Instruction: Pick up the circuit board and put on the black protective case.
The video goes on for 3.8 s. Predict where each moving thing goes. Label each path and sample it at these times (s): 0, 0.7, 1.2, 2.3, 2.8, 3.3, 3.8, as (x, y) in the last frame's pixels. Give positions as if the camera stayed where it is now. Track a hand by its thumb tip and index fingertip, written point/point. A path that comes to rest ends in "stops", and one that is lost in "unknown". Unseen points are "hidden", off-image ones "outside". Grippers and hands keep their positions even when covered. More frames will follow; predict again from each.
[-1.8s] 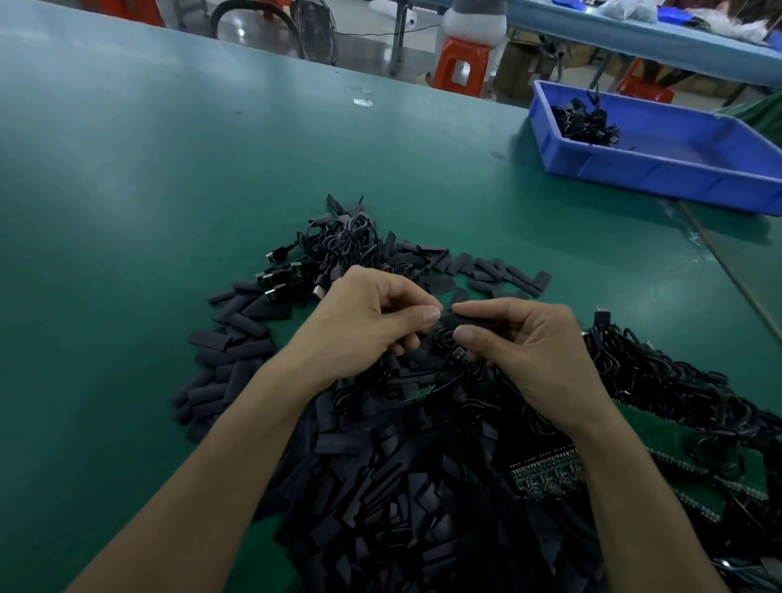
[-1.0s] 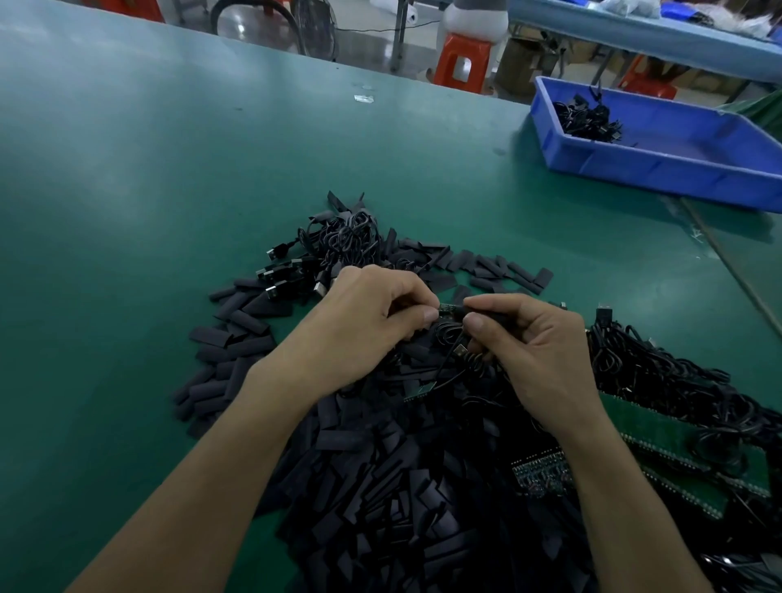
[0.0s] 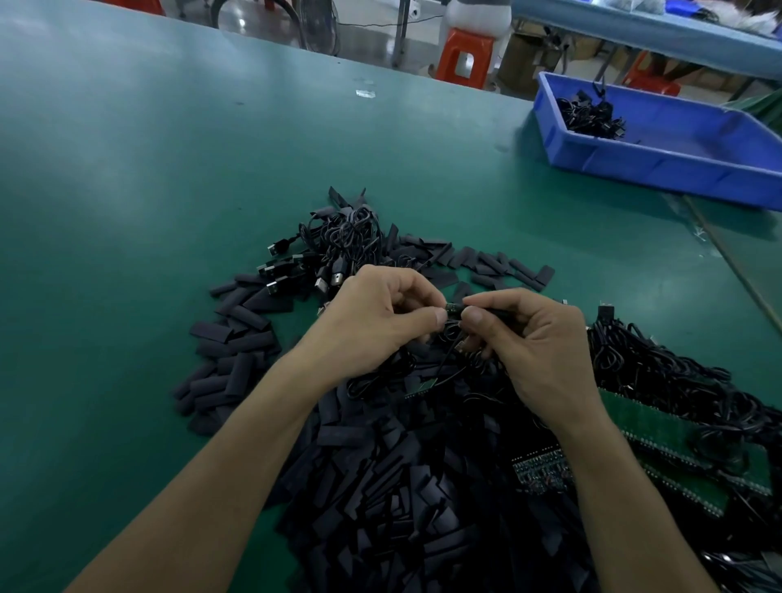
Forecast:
small circuit board with black cable: (452, 309) (445, 316) (450, 318) (442, 318) (416, 273) (344, 200) hidden
black protective sleeve: (484, 313) (475, 322) (476, 302) (458, 297) (434, 260) (348, 187) hidden
small circuit board with black cable: (424, 385) (424, 385) (424, 385) (424, 385) (421, 386) (418, 386) (479, 283)
left hand: (442, 317)/(441, 316) (437, 314)/(441, 318) (439, 312)/(438, 300) (434, 315)/(425, 308) (418, 283)/(421, 266) (347, 200)/(341, 188) (476, 287)/(465, 286)
right hand: (463, 312)/(464, 303) (452, 322)/(455, 300) (472, 300)/(495, 282) (458, 294)/(472, 266) (443, 350)/(437, 318) (420, 382)/(408, 375) (472, 298)/(476, 300)

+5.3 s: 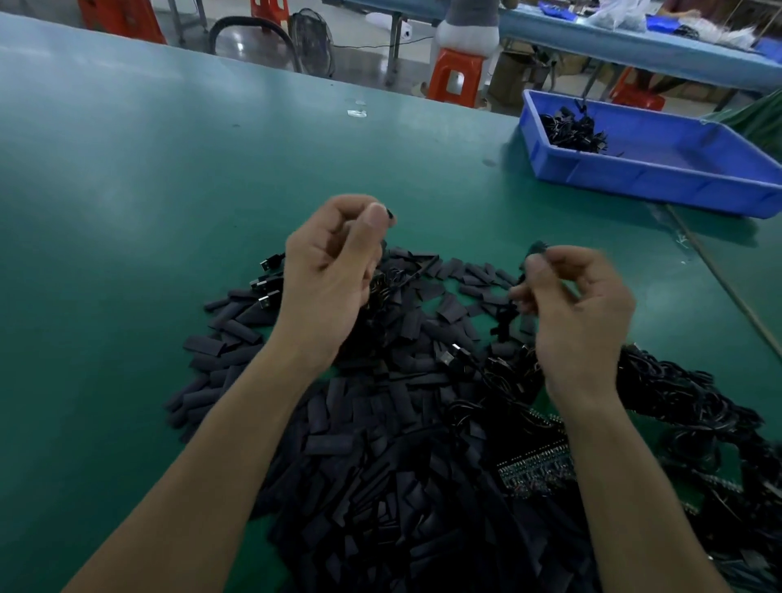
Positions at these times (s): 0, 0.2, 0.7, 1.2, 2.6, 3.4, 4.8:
small circuit board with black cable: (389, 216) (395, 255) (394, 285) (390, 288) (409, 298) (417, 301) (419, 311)
black protective sleeve: hidden hidden hidden (424, 326) (455, 305) (455, 307) (454, 320)
left hand: (373, 210)/(391, 225) (381, 262)/(403, 242) (379, 290)/(380, 291) (378, 292)/(378, 288) (392, 305)/(396, 296) (400, 303)/(404, 302) (411, 313)/(410, 323)
right hand: (531, 259)/(537, 260) (430, 349)/(425, 350) (399, 323)/(415, 292) (413, 334)/(414, 309) (435, 311)/(441, 293) (437, 312)/(443, 293) (428, 320)/(430, 297)

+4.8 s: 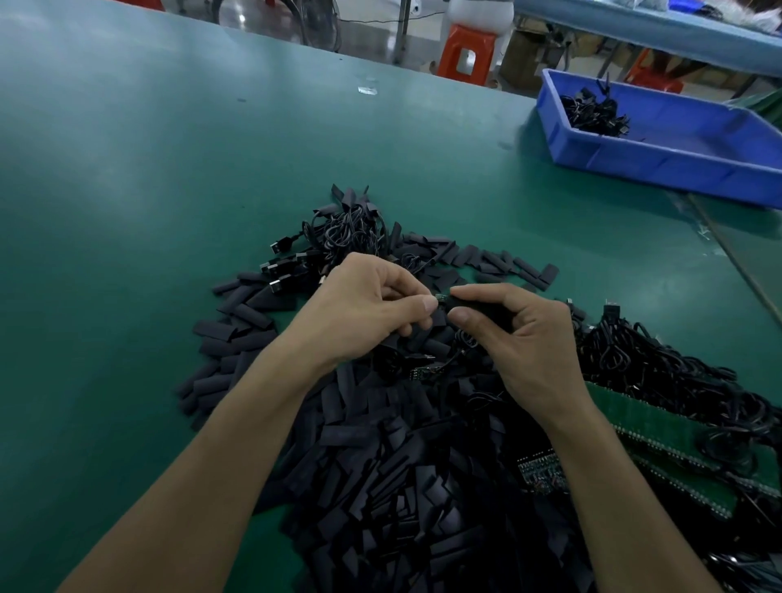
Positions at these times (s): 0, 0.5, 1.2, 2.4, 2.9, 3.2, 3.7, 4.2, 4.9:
small circuit board with black cable: (441, 300) (440, 302) (443, 310) (440, 289) (376, 192) (355, 202) hidden hidden hidden
black protective sleeve: (479, 311) (478, 312) (471, 309) (458, 268) (382, 167) hidden hidden hidden hidden
small circuit board with black cable: (425, 372) (425, 372) (425, 372) (425, 372) (434, 366) (443, 345) (582, 201) (453, 269) (417, 287)
left hand: (432, 302)/(430, 312) (432, 304)/(426, 322) (437, 310)/(434, 328) (440, 296)/(447, 313) (382, 194)/(386, 216) (358, 193)/(348, 208) (418, 181)/(391, 209) (426, 259)/(427, 294) (405, 280)/(401, 288)
right hand: (452, 309)/(454, 285) (451, 304)/(453, 291) (449, 310)/(460, 273) (460, 268)/(475, 241) (427, 379)/(423, 354) (444, 342)/(444, 343) (557, 208)/(572, 209) (459, 295)/(454, 291) (444, 315)/(450, 318)

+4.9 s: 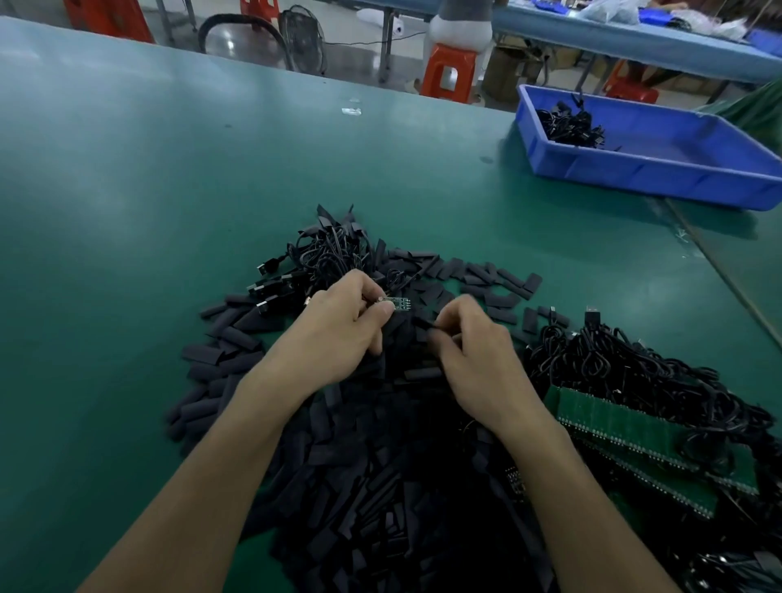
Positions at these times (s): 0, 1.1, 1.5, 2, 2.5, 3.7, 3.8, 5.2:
small circuit board with black cable: (397, 304) (429, 312) (429, 310) (422, 319) (425, 316) (423, 324) (422, 323) (385, 274)
black protective sleeve: (425, 324) (473, 314) (467, 312) (452, 325) (459, 318) (460, 325) (455, 320) (393, 253)
left hand: (388, 297)/(384, 305) (413, 307)/(410, 329) (416, 309)/(409, 334) (416, 308)/(415, 332) (417, 314)/(417, 321) (417, 323)/(421, 307) (416, 320)/(417, 305) (387, 274)/(371, 273)
right hand: (428, 329)/(433, 332) (460, 308)/(460, 304) (450, 311)/(457, 297) (440, 331)/(438, 310) (440, 319)/(441, 306) (434, 323)/(436, 311) (431, 322)/(439, 297) (432, 329)/(450, 282)

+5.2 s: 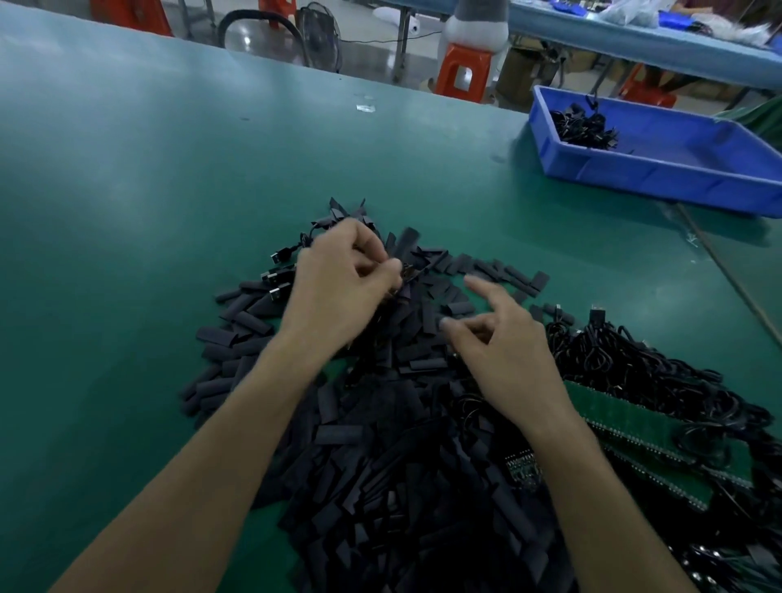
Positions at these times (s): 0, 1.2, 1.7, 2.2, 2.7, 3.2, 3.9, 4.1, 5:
circuit board strip with black cables: hidden hidden hidden (559, 245) (558, 237) (520, 271) (481, 268) (482, 279) (458, 292)
left hand: (398, 264)/(383, 261) (519, 355)/(528, 326) (465, 336)/(479, 323) (567, 337)/(515, 275) (540, 337)/(500, 294) (553, 365)/(526, 330) (558, 390)/(518, 412) (481, 293)/(453, 278) (436, 313)/(429, 311)
right hand: (439, 318)/(458, 274) (516, 315)/(509, 275) (548, 392)/(540, 326) (593, 240)/(569, 227) (595, 236)/(573, 220) (526, 275)/(534, 269) (480, 278)/(488, 269) (482, 299)/(491, 292) (433, 299)/(438, 306)

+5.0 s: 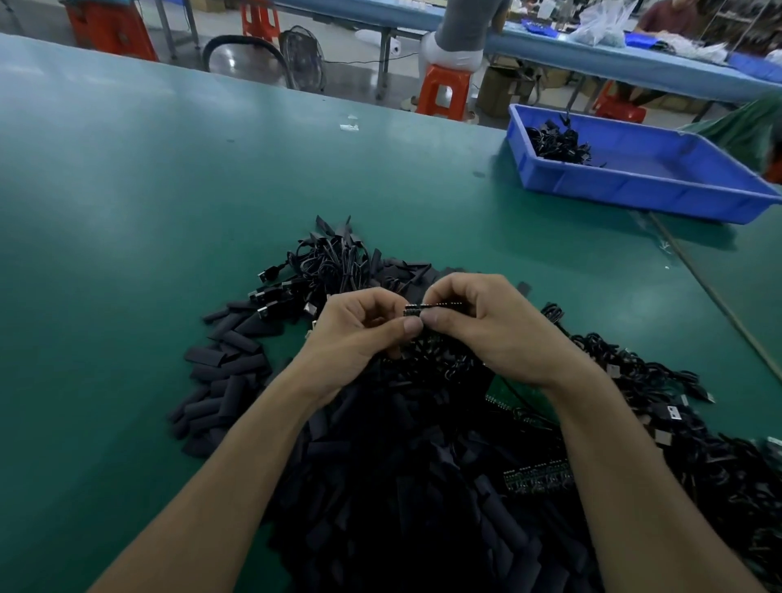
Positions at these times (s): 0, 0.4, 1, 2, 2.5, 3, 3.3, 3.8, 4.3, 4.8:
circuit board strip with black cables: (440, 307) (447, 301) (468, 257) (480, 271) (455, 314) (483, 287) (480, 292) (492, 299) (463, 317) (502, 281)
small circuit board with black cable: hidden (403, 298) (247, 193) (366, 260) (256, 226) (363, 265) (368, 272) (347, 278) (362, 272) (251, 224)
left hand: (420, 327)/(413, 326) (415, 306)/(411, 307) (265, 195)/(265, 203) (381, 250)/(385, 276) (296, 224)/(282, 227) (431, 325)/(372, 290) (422, 346)/(369, 299) (397, 325)/(355, 294) (415, 301)/(359, 295) (309, 208)/(273, 238)
right hand: (416, 314)/(421, 321) (430, 309)/(434, 313) (472, 253)/(480, 269) (495, 247)/(498, 257) (409, 329)/(411, 331) (441, 272)/(434, 289) (434, 275)/(426, 294) (452, 283)/(438, 298) (415, 322)/(413, 328) (457, 277)/(459, 283)

